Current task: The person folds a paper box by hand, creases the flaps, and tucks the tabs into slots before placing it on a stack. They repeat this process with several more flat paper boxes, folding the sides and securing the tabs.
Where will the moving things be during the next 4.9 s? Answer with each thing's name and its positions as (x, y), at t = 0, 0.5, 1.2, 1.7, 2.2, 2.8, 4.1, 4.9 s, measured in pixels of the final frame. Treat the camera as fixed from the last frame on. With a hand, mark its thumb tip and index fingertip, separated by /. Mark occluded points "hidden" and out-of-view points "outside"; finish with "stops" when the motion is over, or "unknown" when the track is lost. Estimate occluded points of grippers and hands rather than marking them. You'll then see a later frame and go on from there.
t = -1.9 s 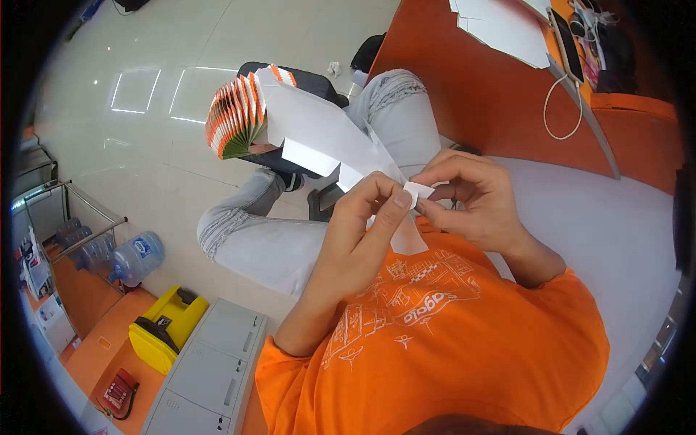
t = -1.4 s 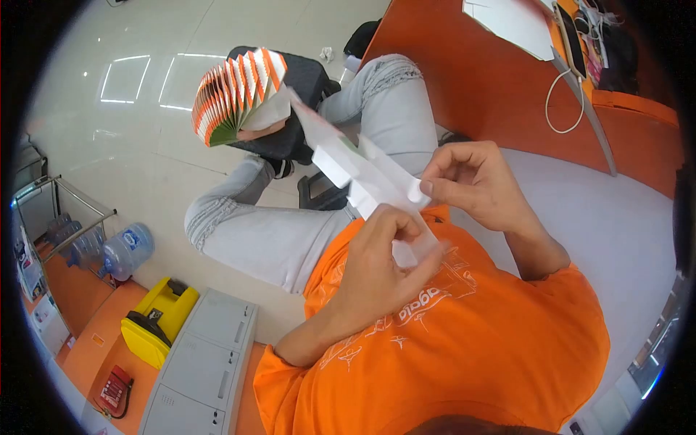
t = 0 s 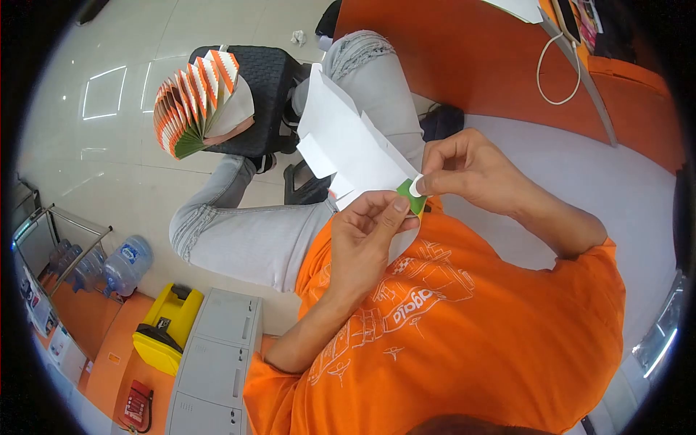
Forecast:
white foldable paper box with orange, yellow and green print: (363, 163) (354, 167) (345, 165) (334, 174) (355, 182) (339, 217) (347, 217) (369, 160)
left hand: (404, 203)/(407, 197) (401, 206)/(409, 201) (398, 210)/(400, 199) (391, 215)/(396, 204) (370, 225)/(369, 221) (327, 263)/(330, 256) (330, 257)/(332, 250) (393, 198)/(394, 203)
right hand: (424, 184)/(429, 192) (419, 199)/(423, 200) (416, 200)/(423, 204) (409, 207)/(419, 211) (409, 208)/(412, 187) (360, 256)/(355, 248) (351, 246)/(355, 225) (418, 179)/(421, 185)

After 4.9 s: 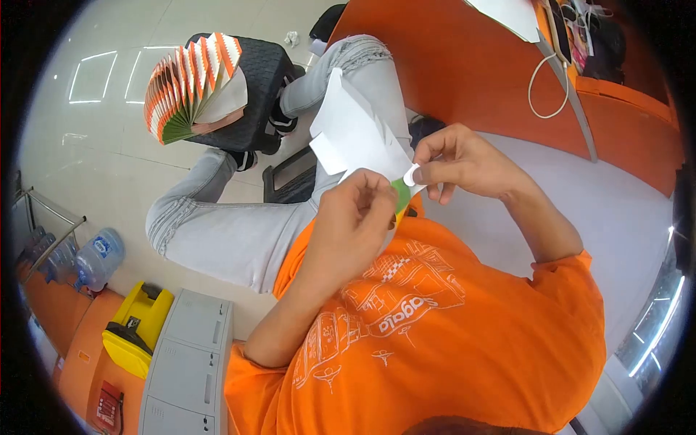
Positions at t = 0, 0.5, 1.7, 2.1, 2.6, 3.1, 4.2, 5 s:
white foldable paper box with orange, yellow and green print: (370, 154) (367, 149) (350, 157) (350, 161) (347, 161) (344, 161) (343, 161) (332, 165)
left hand: (392, 193)/(392, 199) (395, 181)/(396, 187) (382, 202)/(382, 202) (384, 206)/(385, 206) (386, 211)/(387, 211) (384, 215)/(387, 215) (386, 206)/(387, 203) (371, 135)/(366, 171)
right hand: (417, 176)/(419, 182) (409, 177)/(413, 185) (399, 196)/(395, 200) (397, 202)/(398, 205) (398, 208)/(396, 210) (393, 219)/(390, 218) (396, 212)/(401, 206) (380, 181)/(385, 181)

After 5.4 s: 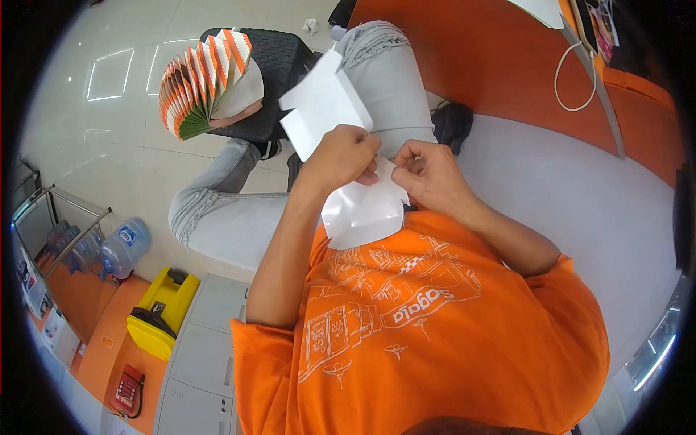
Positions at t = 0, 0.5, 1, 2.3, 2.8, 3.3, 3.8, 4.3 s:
white foldable paper box with orange, yellow and green print: (348, 158) (351, 158) (347, 163) (333, 191) (331, 185) (324, 157) (345, 165) (249, 145)
left hand: (376, 141)/(373, 159) (370, 150)/(373, 157) (379, 169)/(380, 170) (359, 185)/(361, 179) (362, 172)/(368, 169) (373, 164)/(370, 152) (318, 188)/(299, 156) (251, 194)/(252, 182)
right hand: (397, 175)/(402, 173) (399, 178)/(405, 172) (405, 166)/(406, 171) (392, 177)/(391, 170) (386, 167)/(383, 151) (386, 159)/(384, 145) (368, 138)/(368, 131) (362, 211)/(355, 190)

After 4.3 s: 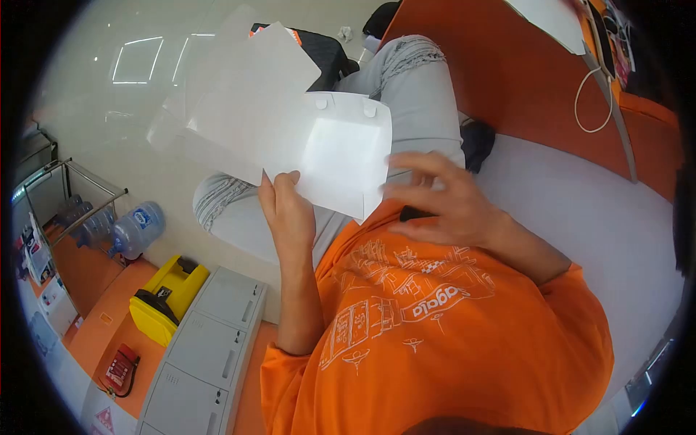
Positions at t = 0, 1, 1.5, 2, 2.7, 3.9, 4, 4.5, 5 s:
white foldable paper box with orange, yellow and green print: (291, 136) (307, 183) (338, 217) (333, 230) (329, 220) (320, 169) (320, 165) (330, 173) (333, 172)
left hand: (289, 183)/(290, 172) (348, 207)/(351, 203) (375, 219)/(370, 216) (389, 232)/(382, 227) (390, 246)/(389, 237) (337, 188)/(339, 183) (338, 187)/(340, 183) (355, 193)/(355, 182) (354, 200)/(358, 188)
right hand: (404, 204)/(402, 182) (403, 203)/(399, 198) (412, 194)/(389, 184) (399, 214)/(383, 209) (405, 198)/(405, 195) (370, 176)/(370, 167) (369, 178)/(369, 167) (373, 187)/(375, 178) (377, 187)/(378, 180)

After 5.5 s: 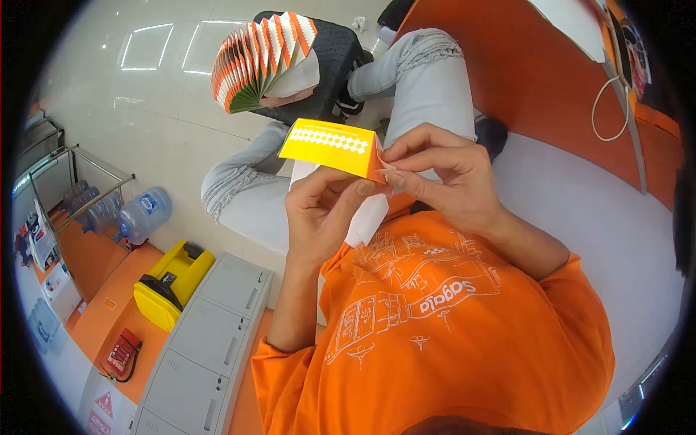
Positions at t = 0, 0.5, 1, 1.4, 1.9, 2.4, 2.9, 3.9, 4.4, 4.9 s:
white foldable paper box with orange, yellow and green print: (337, 169) (332, 169) (338, 157) (347, 130) (347, 187) (351, 153) (346, 133) (363, 175) (353, 155) (379, 185)
left hand: (370, 184)/(371, 168) (361, 148)/(358, 123) (325, 121)/(345, 126) (309, 105)/(334, 109) (348, 98)/(356, 127) (337, 99)/(356, 118) (328, 98)/(351, 109) (406, 179)/(383, 137) (397, 154)/(390, 151) (401, 164)/(402, 167)
right hand: (397, 185)/(391, 173) (384, 164)/(385, 144) (372, 175)/(374, 139) (388, 159)/(390, 138) (388, 153)/(388, 143) (391, 155)/(393, 142) (386, 151)/(391, 135) (399, 137)/(396, 126) (415, 125)/(415, 129) (414, 162)/(416, 160)

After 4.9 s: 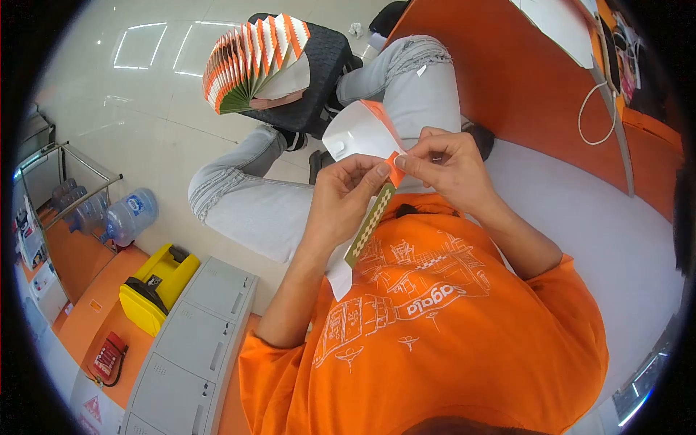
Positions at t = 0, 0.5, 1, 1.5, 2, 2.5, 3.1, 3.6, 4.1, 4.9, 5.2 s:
white foldable paper box with orange, yellow and green print: (367, 187) (361, 189) (352, 194) (344, 198) (348, 204) (349, 175) (343, 207) (336, 220) (360, 176) (379, 162) (389, 139)
left hand: (389, 166)/(389, 169) (386, 168)/(388, 169) (386, 185)/(386, 172) (379, 186)/(380, 175) (364, 178)/(367, 163) (269, 143)/(272, 128) (309, 163)/(302, 154) (310, 165)/(314, 166) (318, 169)/(333, 170) (353, 170)/(345, 168) (354, 173)/(347, 169)
right hand: (402, 164)/(403, 163) (401, 169)/(397, 171) (402, 184)/(398, 177) (395, 186)/(392, 185) (375, 176)/(378, 169) (341, 110)/(332, 98) (369, 143)/(357, 131) (368, 191)/(353, 185) (361, 166)/(369, 119) (371, 176)/(363, 149) (372, 174)/(356, 137)

